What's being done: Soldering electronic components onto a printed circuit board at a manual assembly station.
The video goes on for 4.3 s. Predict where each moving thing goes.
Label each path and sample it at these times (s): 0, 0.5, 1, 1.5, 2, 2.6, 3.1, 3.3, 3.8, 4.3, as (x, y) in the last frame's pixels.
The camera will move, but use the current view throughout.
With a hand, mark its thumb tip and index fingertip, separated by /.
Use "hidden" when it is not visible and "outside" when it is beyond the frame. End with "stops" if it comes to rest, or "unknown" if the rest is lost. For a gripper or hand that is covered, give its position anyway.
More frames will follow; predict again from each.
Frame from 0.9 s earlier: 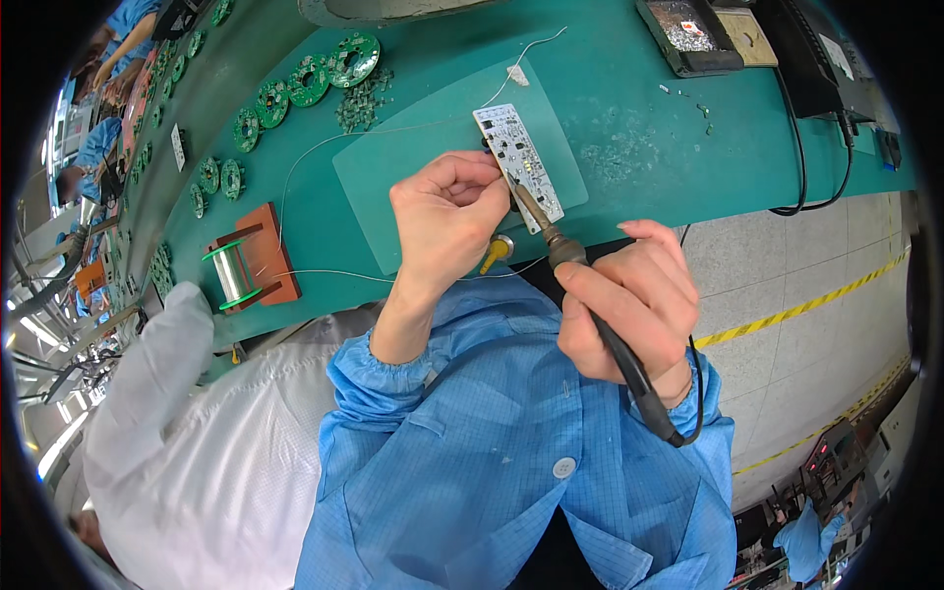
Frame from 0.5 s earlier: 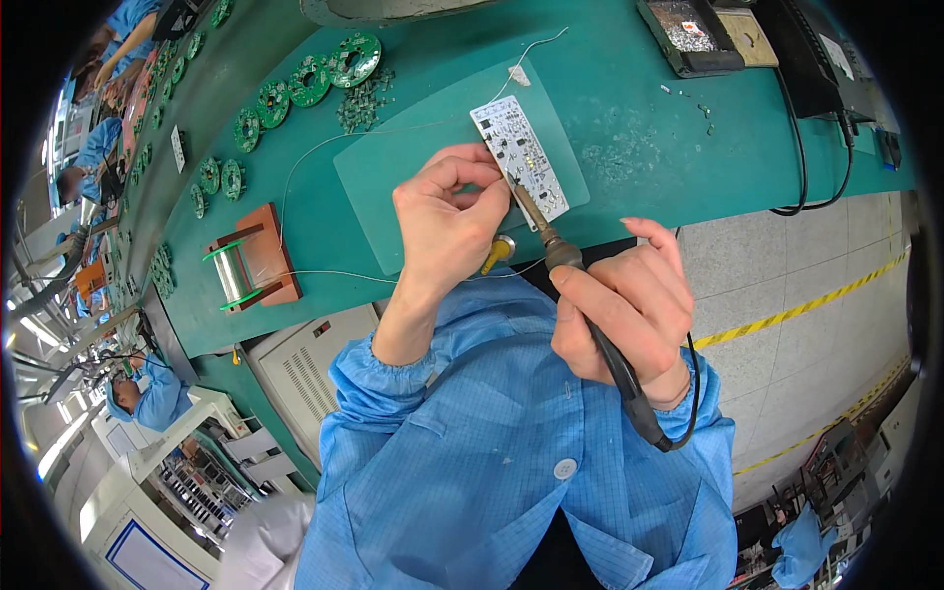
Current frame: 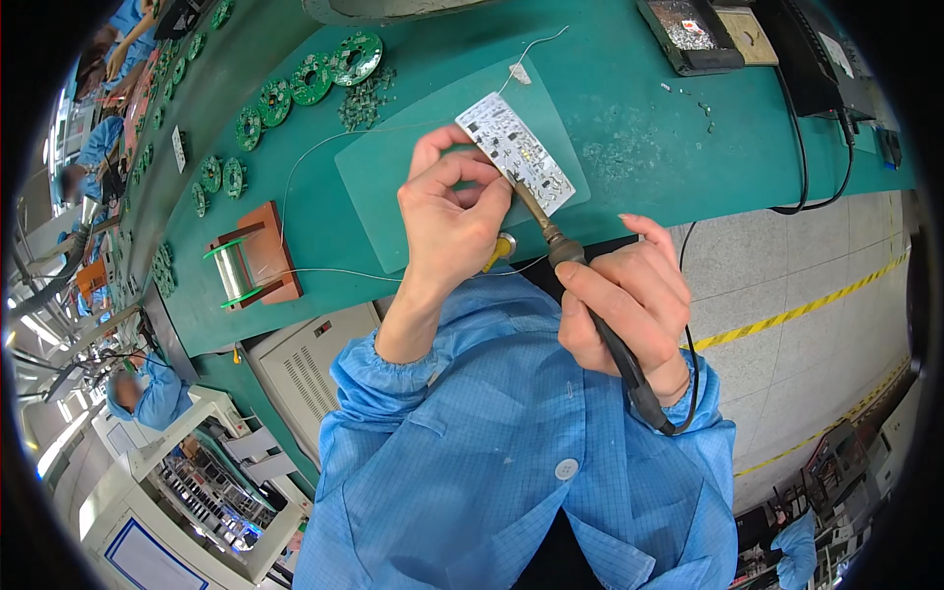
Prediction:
white rectangular circuit board: (515, 153) (521, 166) (555, 172) (555, 172) (549, 162) (524, 155) stops
black-handled soldering iron: (583, 280) (587, 282) (616, 243) (774, 258) (755, 146) (654, 262) (641, 272) (632, 267) (628, 260) (629, 259)
thin silver solder wire: (369, 276) (369, 276) (369, 276) (369, 276) (369, 276) (371, 279) (386, 247) (392, 235) (400, 230) (384, 277)
left hand: (500, 178)/(505, 175) (498, 185)/(503, 180) (493, 185)/(490, 184) (666, 43)/(655, 43) (493, 138)/(539, 100) (511, 282)/(509, 257) (525, 247)/(530, 235) (523, 198)/(516, 197) (523, 203)/(510, 201) (508, 216)/(488, 210)
right hand: (580, 287)/(571, 272) (588, 292)/(576, 275) (585, 286)/(610, 239) (763, 297)/(784, 252) (738, 137)/(749, 111) (652, 290)/(657, 257) (643, 295)/(646, 267) (626, 280)/(632, 259) (625, 271)/(625, 251) (631, 270)/(628, 248)

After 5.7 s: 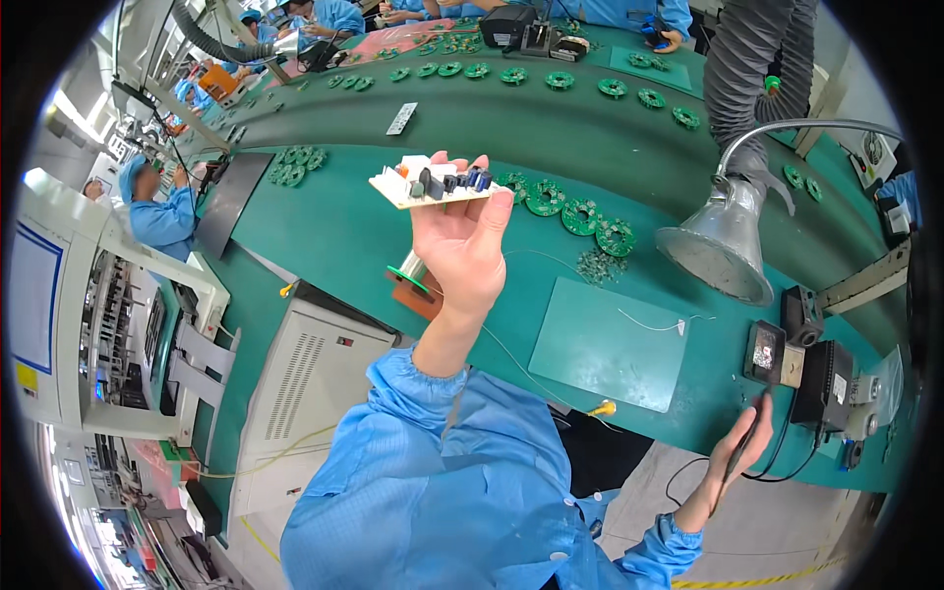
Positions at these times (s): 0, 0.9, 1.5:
white rectangular circuit board: (435, 183) (452, 222) (602, 330)
black-handled soldering iron: (746, 435) (745, 432) (813, 400)
left hand: (508, 196)/(446, 155) (510, 223)/(453, 186) (591, 380)/(597, 329)
right hand: (752, 411)/(769, 396) (750, 416)/(759, 400) (818, 390)/(816, 388)

